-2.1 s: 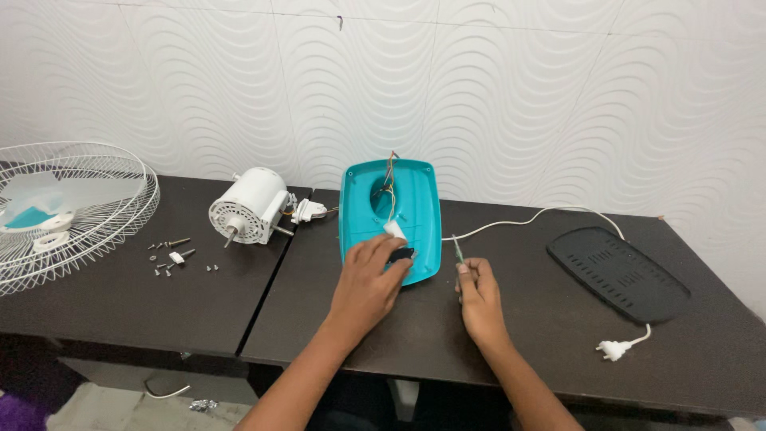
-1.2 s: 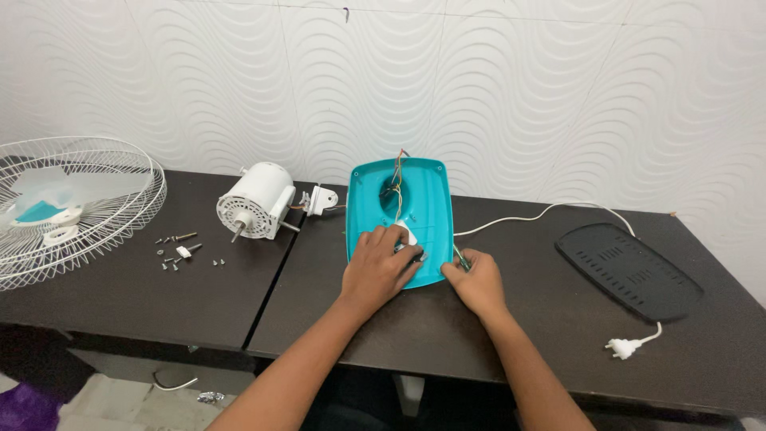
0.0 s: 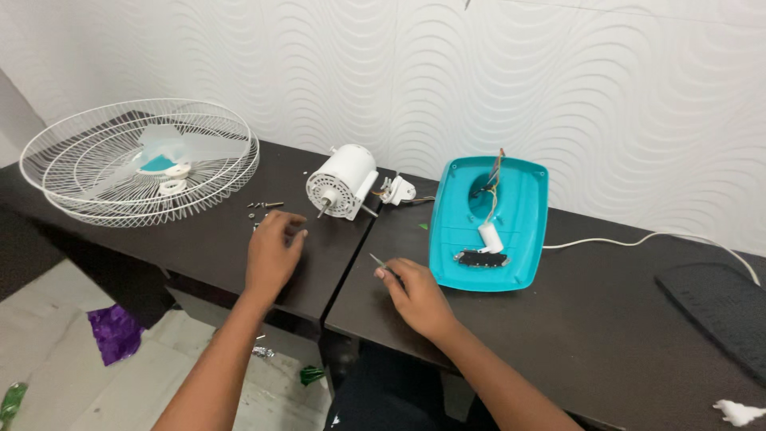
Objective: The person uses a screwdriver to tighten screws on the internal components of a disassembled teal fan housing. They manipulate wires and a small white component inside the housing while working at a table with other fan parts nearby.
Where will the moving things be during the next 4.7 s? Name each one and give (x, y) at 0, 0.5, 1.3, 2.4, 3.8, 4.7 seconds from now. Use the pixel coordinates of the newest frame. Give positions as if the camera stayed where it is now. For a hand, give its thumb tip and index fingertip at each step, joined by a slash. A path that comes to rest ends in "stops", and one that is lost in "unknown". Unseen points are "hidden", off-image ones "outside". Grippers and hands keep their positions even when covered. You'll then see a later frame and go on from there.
green-handled screwdriver: (383, 266) (390, 257) (548, 285) (538, 277) (526, 274) (522, 275)
left hand: (306, 234)/(303, 220) (303, 231)/(301, 220) (510, 262)/(502, 237) (479, 270)/(501, 253) stops
right hand: (380, 273)/(384, 273) (382, 259)/(382, 265) (514, 269)/(521, 258) (510, 269)/(515, 267) (507, 265)/(515, 255) (506, 266)/(512, 266)

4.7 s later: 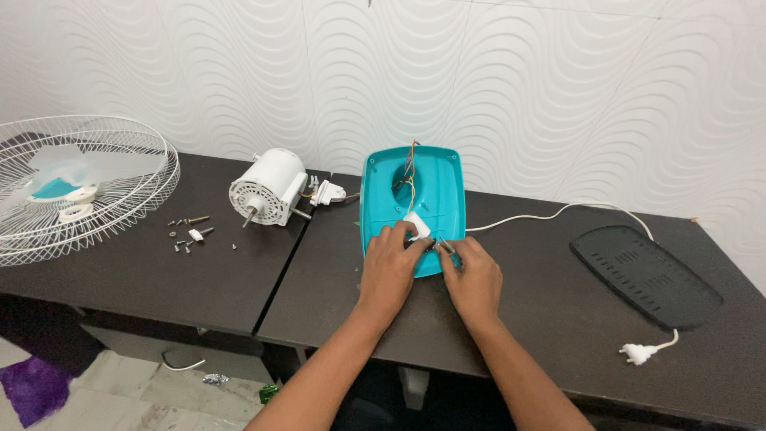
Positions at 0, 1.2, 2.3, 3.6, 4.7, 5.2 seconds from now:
green-handled screwdriver: (455, 256) (470, 267) (460, 271) (456, 267) stops
left hand: (413, 252)/(428, 237) (412, 252)/(427, 237) (420, 254)/(427, 240) (415, 255)/(428, 239) (383, 224)/(377, 224) (384, 225)/(379, 223)
right hand: (439, 250)/(445, 248) (461, 262)/(465, 258) (454, 270)/(456, 258) (454, 272)/(464, 264) (455, 268)/(457, 262) (449, 271)/(456, 268)

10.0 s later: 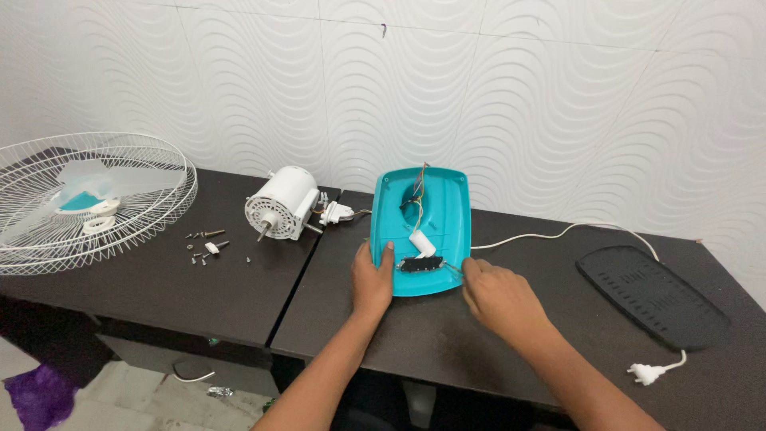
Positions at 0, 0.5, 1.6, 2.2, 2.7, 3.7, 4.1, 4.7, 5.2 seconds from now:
left hand: (390, 242)/(388, 245) (393, 242)/(389, 242) (417, 259)/(394, 243) stops
right hand: (465, 283)/(475, 278) (466, 280)/(477, 274) (470, 286)/(478, 268) (476, 285)/(479, 263) (476, 283)/(478, 265) (478, 275)/(487, 276) (465, 271)/(483, 275) (461, 268)/(480, 275) (471, 275)/(488, 289)

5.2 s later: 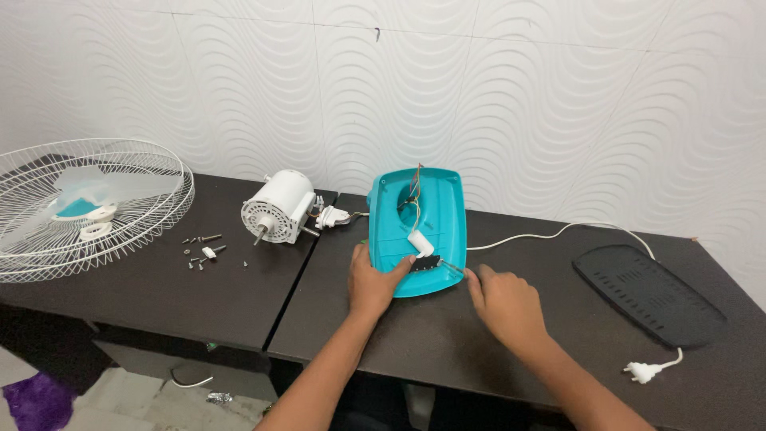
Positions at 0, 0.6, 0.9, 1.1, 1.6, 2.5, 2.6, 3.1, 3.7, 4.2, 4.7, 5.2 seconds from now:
teal fan base housing: (418, 231) (421, 233) (423, 234) (422, 234) (424, 234) (424, 232) (425, 233) (430, 234) stops
green-handled screwdriver: (457, 271) (472, 273) (473, 274) (473, 276) (471, 276) (467, 275) (467, 276) (449, 288) (440, 289) (443, 291) stops
small metal screw: (440, 261) (443, 264) (446, 265) (445, 265) (445, 265) (446, 264) (445, 265) (456, 264) stops
left hand: (413, 259)/(388, 245) (413, 261)/(393, 251) (415, 262)/(395, 251) (415, 261)/(394, 251) (415, 260)/(400, 250) (419, 264)/(403, 257) (420, 264)/(405, 255) (396, 245)/(403, 258) (410, 260)/(408, 257) (411, 256)/(411, 265) (411, 256)/(412, 264) (405, 249)/(406, 259)
right hand: (466, 274)/(484, 288) (476, 283)/(474, 269) (470, 282)/(470, 268) (471, 284)/(471, 270) (470, 285)/(471, 270) (463, 278)/(465, 271) (460, 277)/(462, 272) (443, 289)/(441, 277) (441, 294)/(437, 283) (443, 291)/(439, 282) (448, 290)/(444, 282) (453, 292)/(446, 282)

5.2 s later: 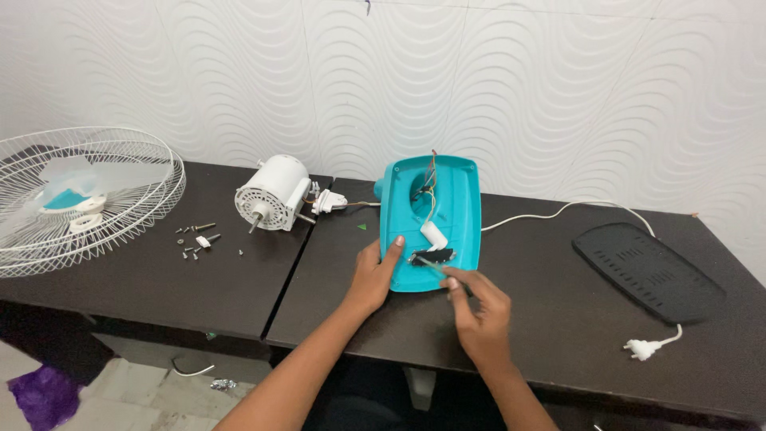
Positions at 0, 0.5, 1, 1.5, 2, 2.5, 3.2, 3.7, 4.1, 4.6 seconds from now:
teal fan base housing: (430, 221) (476, 225) (490, 216) (466, 213) (459, 212) (449, 209) (448, 202) (441, 198) (439, 202) (436, 210)
green-handled screwdriver: (445, 275) hidden hidden hidden (522, 174) (503, 159) (502, 159) (496, 157) (494, 158) (484, 158)
left hand: (401, 238)/(402, 248) (448, 228)/(453, 233) (445, 258)/(448, 260) (449, 240)/(461, 250) (446, 239)/(458, 251) (444, 238)/(452, 251) (444, 227)/(452, 241) (447, 224)/(452, 238) (426, 223)/(441, 235) (437, 234)/(445, 245)
right hand: (451, 281)/(444, 270) (449, 263)/(486, 239) (497, 236)/(506, 235) (477, 246)/(484, 235) (480, 205)/(503, 184) (457, 215)/(507, 188) (460, 228)/(504, 185) (456, 223)/(501, 178) (457, 220)/(495, 181) (463, 190)/(480, 174)

